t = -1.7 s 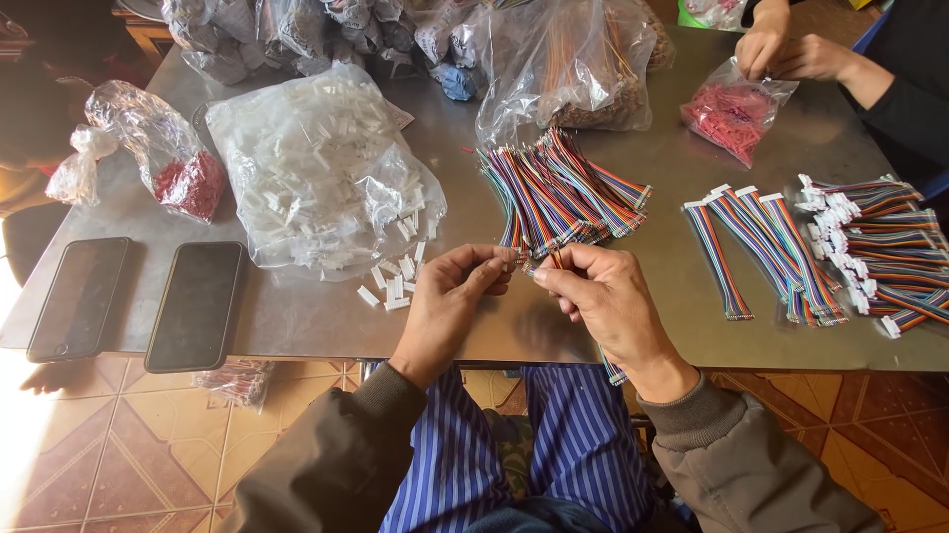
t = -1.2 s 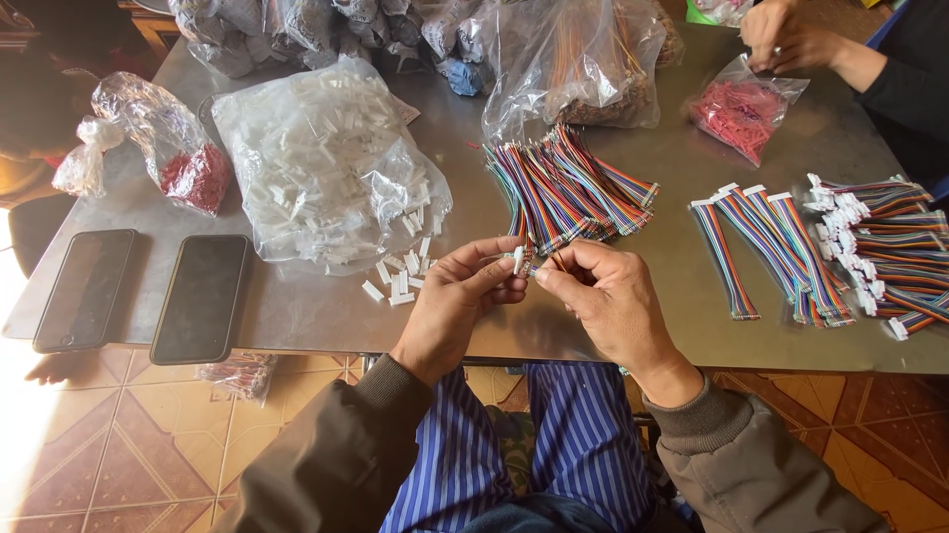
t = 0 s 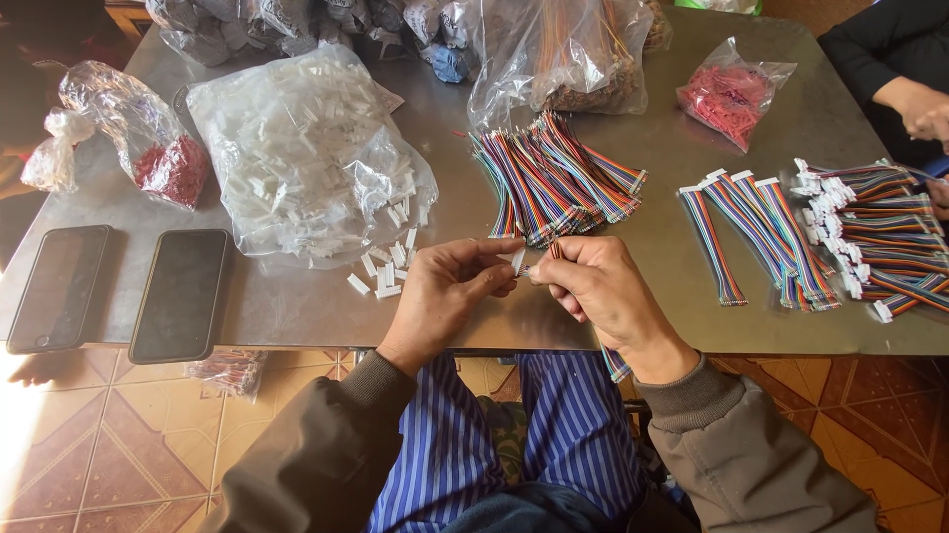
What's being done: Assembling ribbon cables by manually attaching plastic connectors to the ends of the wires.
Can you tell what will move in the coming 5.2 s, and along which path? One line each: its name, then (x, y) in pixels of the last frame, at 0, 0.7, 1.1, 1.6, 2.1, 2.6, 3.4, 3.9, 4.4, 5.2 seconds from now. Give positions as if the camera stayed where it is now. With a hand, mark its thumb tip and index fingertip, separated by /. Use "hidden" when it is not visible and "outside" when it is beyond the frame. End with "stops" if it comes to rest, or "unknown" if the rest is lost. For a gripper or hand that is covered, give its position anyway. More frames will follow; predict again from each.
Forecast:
rainbow ribbon cable with white connector: (558, 259) (542, 261) (540, 262) (535, 266) (534, 255) (536, 260) (548, 234) (533, 208) (570, 257) (545, 322)
left hand: (510, 272)/(516, 244) (503, 272)/(511, 244) (503, 273)/(510, 246) (502, 275)/(511, 248) (506, 259)/(510, 236) (516, 253)/(524, 273) (545, 301)/(546, 305) (526, 286)/(522, 288) (544, 331)/(539, 330) (519, 265)/(519, 265)
right hand: (537, 271)/(544, 280) (524, 273)/(527, 276) (520, 271)/(525, 281) (520, 279)/(521, 283) (523, 265)/(519, 275) (512, 262)/(505, 281) (600, 186)/(563, 188) (516, 264)/(521, 267) (597, 205)/(598, 212) (514, 278)/(526, 288)

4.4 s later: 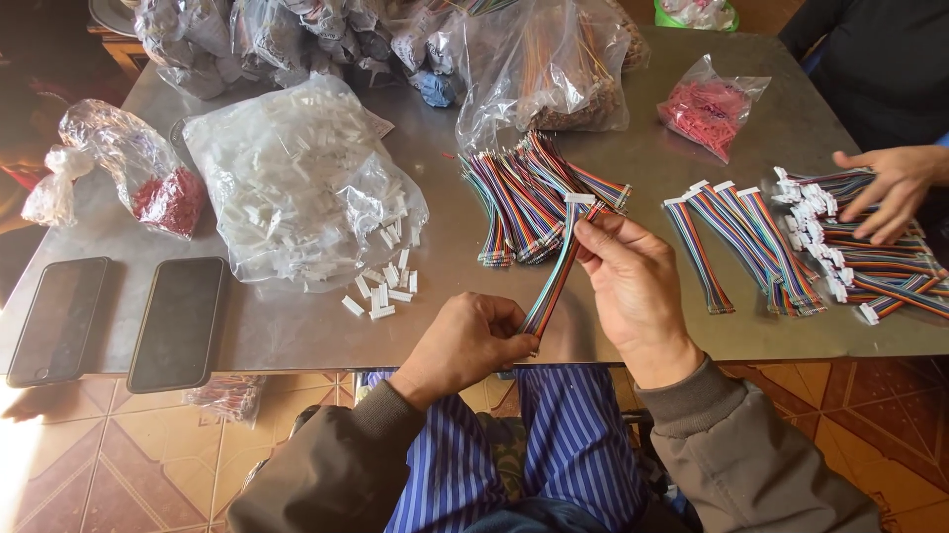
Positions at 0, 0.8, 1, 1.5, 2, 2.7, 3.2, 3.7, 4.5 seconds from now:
rainbow ribbon cable with white connector: (558, 272) (536, 337) (531, 334) (543, 336) (535, 323) (541, 320) stops
left hand: (536, 346)/(532, 344) (507, 282)/(508, 282) (503, 279)/(502, 280) (508, 288)/(502, 292) (508, 280)/(505, 282) (505, 288)/(503, 280) (497, 277)/(503, 272) (491, 273)/(500, 258) (494, 273)/(503, 260)
right hand: (581, 221)/(582, 228) (503, 295)/(515, 304) (505, 293)/(517, 302) (512, 307)/(517, 311) (510, 288)/(510, 293) (520, 279)/(523, 290) stops

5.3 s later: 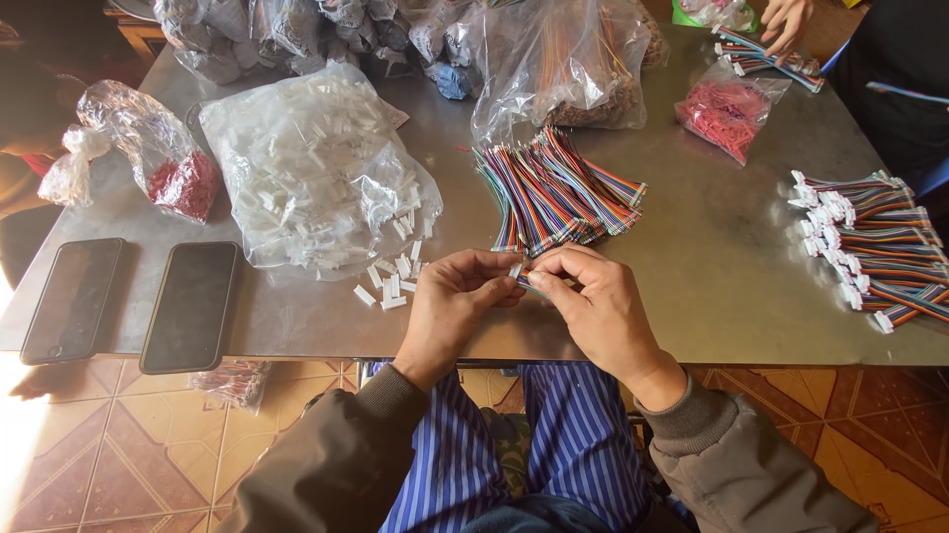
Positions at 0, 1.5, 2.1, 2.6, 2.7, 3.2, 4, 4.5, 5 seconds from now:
rainbow ribbon cable with white connector: (534, 289) (524, 282) (520, 284) (519, 284) (518, 284) (530, 289) (528, 291) (536, 303) (554, 330)
left hand: (516, 280)/(519, 258) (513, 263)/(519, 271) (508, 263)/(516, 276) stops

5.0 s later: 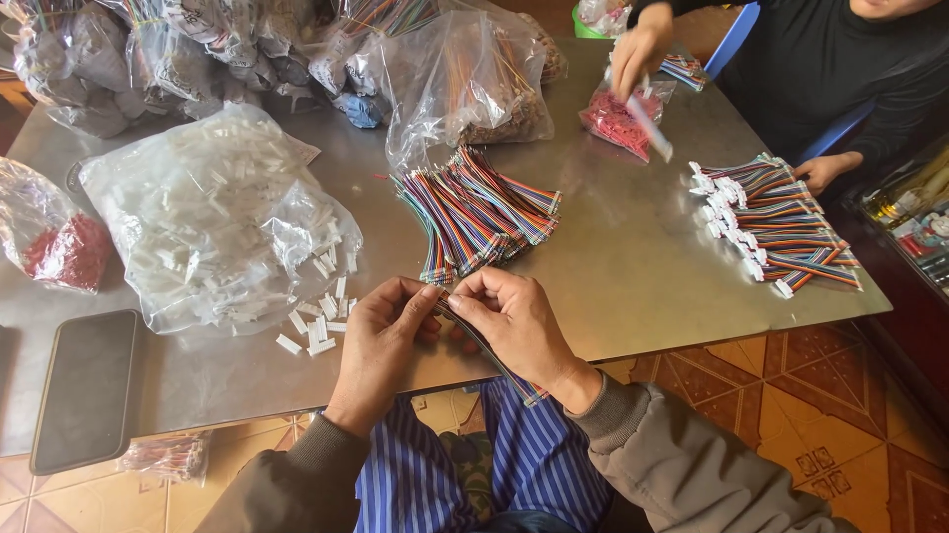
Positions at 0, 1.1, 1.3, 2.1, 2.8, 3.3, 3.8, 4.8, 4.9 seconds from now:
rainbow ribbon cable with white connector: (486, 348) (461, 359) (463, 358) (441, 359) (545, 241) (605, 258) (593, 279) stops
left hand: (430, 287)/(440, 300) (427, 284)/(436, 284) (429, 291)/(434, 288) (437, 301)/(425, 266) (430, 297)/(417, 265) (416, 319)/(417, 304) (436, 330)/(438, 315) stops
right hand: (454, 300)/(451, 303) (448, 299)/(447, 306) (448, 303)/(445, 309) (439, 316)/(445, 316) (553, 217)/(559, 219) (596, 237)/(599, 235) (601, 257)/(602, 247) (597, 275)/(593, 260) (600, 274)/(593, 264)

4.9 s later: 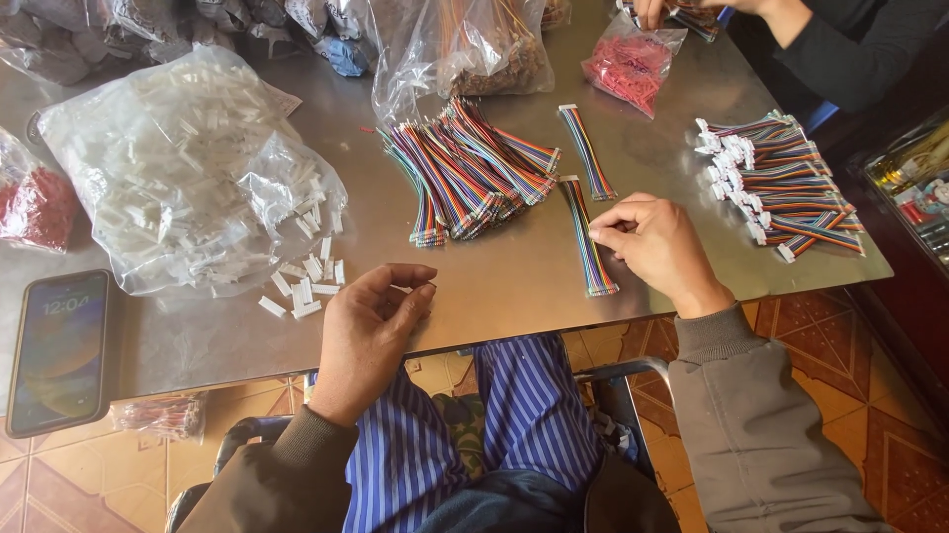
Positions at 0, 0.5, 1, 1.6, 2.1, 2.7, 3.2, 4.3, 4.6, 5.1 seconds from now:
rainbow ribbon cable with split strands: hidden hidden hidden (459, 140) (502, 115) (442, 204) (435, 217) (440, 215) (440, 219) (439, 226)
left hand: (428, 293)/(432, 278) (426, 291)/(431, 278) (378, 262)/(377, 240) (394, 262)/(393, 243) (405, 269)/(407, 255) (434, 287)/(422, 249) (426, 290)/(402, 234) stops
right hand: (599, 236)/(592, 226) (592, 242)/(585, 225) (583, 215)/(581, 211) (502, 137)/(508, 143) (558, 133)/(548, 122) (436, 280)/(440, 282) (427, 278)/(434, 285) stops

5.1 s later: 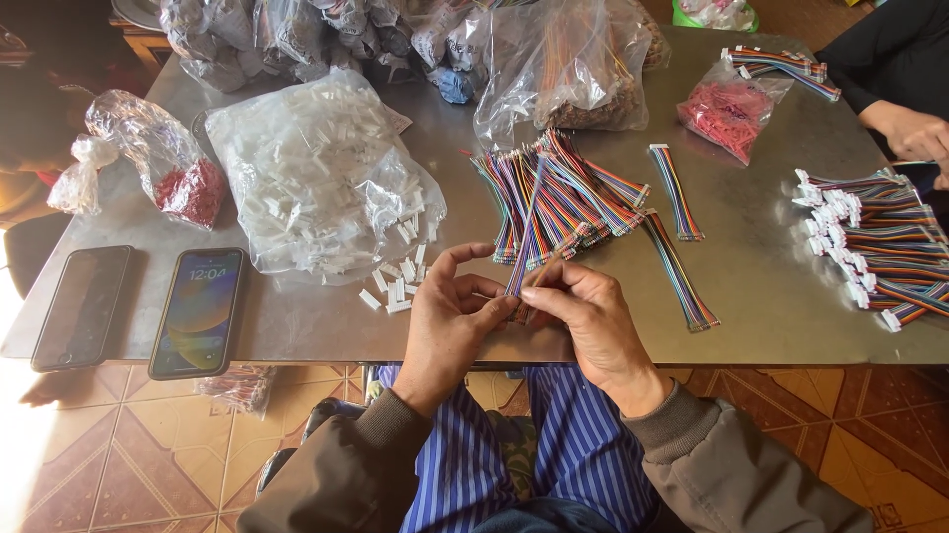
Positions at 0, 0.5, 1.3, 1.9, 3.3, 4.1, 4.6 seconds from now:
rainbow ribbon cable with split strands: (531, 244) (548, 245) (570, 281) (578, 287) (537, 344) (525, 338) (522, 336)
left hand: (512, 304)/(491, 247) (526, 313)/(507, 249) (547, 348)/(539, 279) (548, 354)/(545, 285) (501, 276)/(504, 285) stops
right hand: (516, 290)/(518, 295) (515, 294)/(520, 291) (557, 252)/(565, 246) (569, 247)/(573, 243) (494, 302)/(504, 308) stops

